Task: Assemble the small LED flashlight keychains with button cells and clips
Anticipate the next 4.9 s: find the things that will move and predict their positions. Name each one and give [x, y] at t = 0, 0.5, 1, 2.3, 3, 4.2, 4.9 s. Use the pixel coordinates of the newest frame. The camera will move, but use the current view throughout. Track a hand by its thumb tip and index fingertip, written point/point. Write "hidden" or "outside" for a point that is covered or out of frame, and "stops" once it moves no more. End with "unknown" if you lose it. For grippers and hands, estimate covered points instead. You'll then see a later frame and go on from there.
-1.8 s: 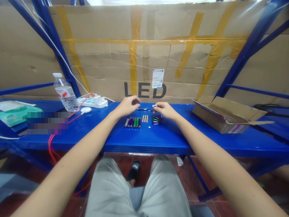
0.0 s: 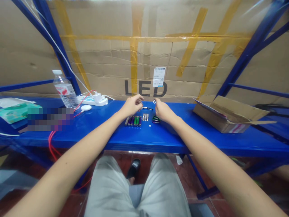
silver cap with carabiner clip: [155, 102] [167, 110] [166, 112] [162, 115] hidden hidden hidden
left hand: [143, 106]/[145, 103] [127, 113]/[128, 113] [127, 115]/[128, 117] [128, 105]/[130, 106] [146, 106]/[147, 104] [143, 107]/[142, 110] [140, 111]/[142, 112]
right hand: [155, 108]/[152, 101] [167, 111]/[167, 111] [167, 112]/[166, 112] [164, 112]/[161, 113] [149, 108]/[147, 104] [145, 108]/[146, 111] [148, 110]/[147, 111]

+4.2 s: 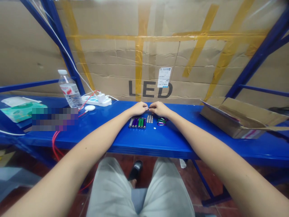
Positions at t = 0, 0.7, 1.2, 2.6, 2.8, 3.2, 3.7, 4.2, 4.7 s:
black flashlight body: [146, 110] [144, 111] [137, 110] hidden hidden hidden hidden hidden hidden
left hand: [148, 108]/[147, 112] [144, 112]/[146, 113] [137, 110]/[138, 111] [140, 110]/[146, 111] [139, 111]/[146, 113] [139, 111]/[146, 112] [141, 112]/[149, 113] [142, 113]/[150, 115] [141, 110]/[149, 111]

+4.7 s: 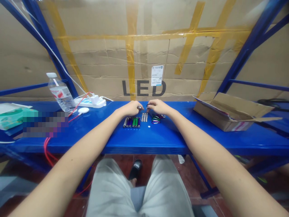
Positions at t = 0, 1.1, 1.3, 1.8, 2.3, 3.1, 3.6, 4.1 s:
black cap with carabiner clip: [148, 107] [149, 107] [149, 107] [147, 106] [144, 105] [144, 105] [144, 106] [156, 102]
left hand: [136, 110]/[143, 110] [122, 120]/[123, 119] [122, 120]/[125, 119] [129, 109]/[129, 108] [142, 105]/[142, 105] [141, 107]/[142, 107] [142, 108]/[143, 109] [131, 106]/[129, 104]
right hand: [148, 106]/[148, 109] [150, 106]/[149, 109] [149, 106]/[149, 109] [147, 106]/[147, 108] [144, 107]/[142, 108] [144, 108]/[140, 107] [144, 108]/[142, 108] [155, 103]/[154, 101]

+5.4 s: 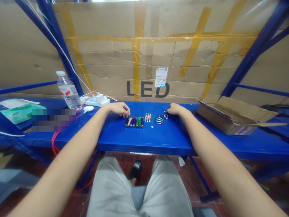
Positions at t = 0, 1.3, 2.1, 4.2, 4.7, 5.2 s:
black cap with carabiner clip: [168, 111] [172, 115] hidden hidden hidden hidden
left hand: [126, 115]/[129, 117] [125, 111]/[125, 112] [126, 109]/[127, 111] unknown
right hand: [167, 112]/[168, 111] [172, 116]/[171, 116] [174, 114]/[172, 114] [174, 113]/[172, 113] [173, 111]/[172, 112] [144, 124]/[141, 123]

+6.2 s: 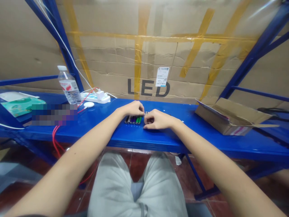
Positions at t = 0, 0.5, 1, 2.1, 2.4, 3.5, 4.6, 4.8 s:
purple flashlight body: [146, 121] [149, 121] [147, 118] [160, 112] [161, 112] [161, 111] [156, 105] [156, 105]
left hand: [142, 114]/[143, 115] [145, 99]/[145, 100] [139, 96]/[138, 94] [117, 93]/[113, 95] [121, 88]/[118, 95] [117, 95]/[117, 97] [128, 100]/[130, 97] [133, 101]/[130, 99]
right hand: [145, 127]/[148, 127] [145, 129]/[149, 127] [152, 121]/[149, 120] [159, 107]/[155, 109] [158, 106]/[157, 109] [159, 107]/[157, 109] [157, 108]/[154, 102] [156, 109]/[154, 103]

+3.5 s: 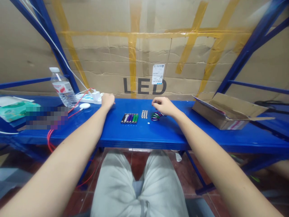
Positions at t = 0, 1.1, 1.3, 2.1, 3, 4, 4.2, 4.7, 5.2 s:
purple flashlight body: [158, 109] [153, 103] [152, 103] [153, 104] stops
small silver button cell: hidden hidden hidden [146, 118] [147, 118] [148, 120] [150, 103] [151, 104] hidden
left hand: [113, 95]/[113, 97] [125, 100]/[126, 96] [129, 100]/[126, 98] [135, 106]/[138, 106] [142, 115]/[147, 119] [147, 118]/[149, 121] [148, 105]/[150, 105] [151, 105]/[152, 104] [151, 106]/[152, 107]
right hand: [155, 105]/[153, 107] [153, 107]/[151, 100] [153, 107]/[150, 101] [155, 108]/[149, 104] [154, 106]/[151, 104] stops

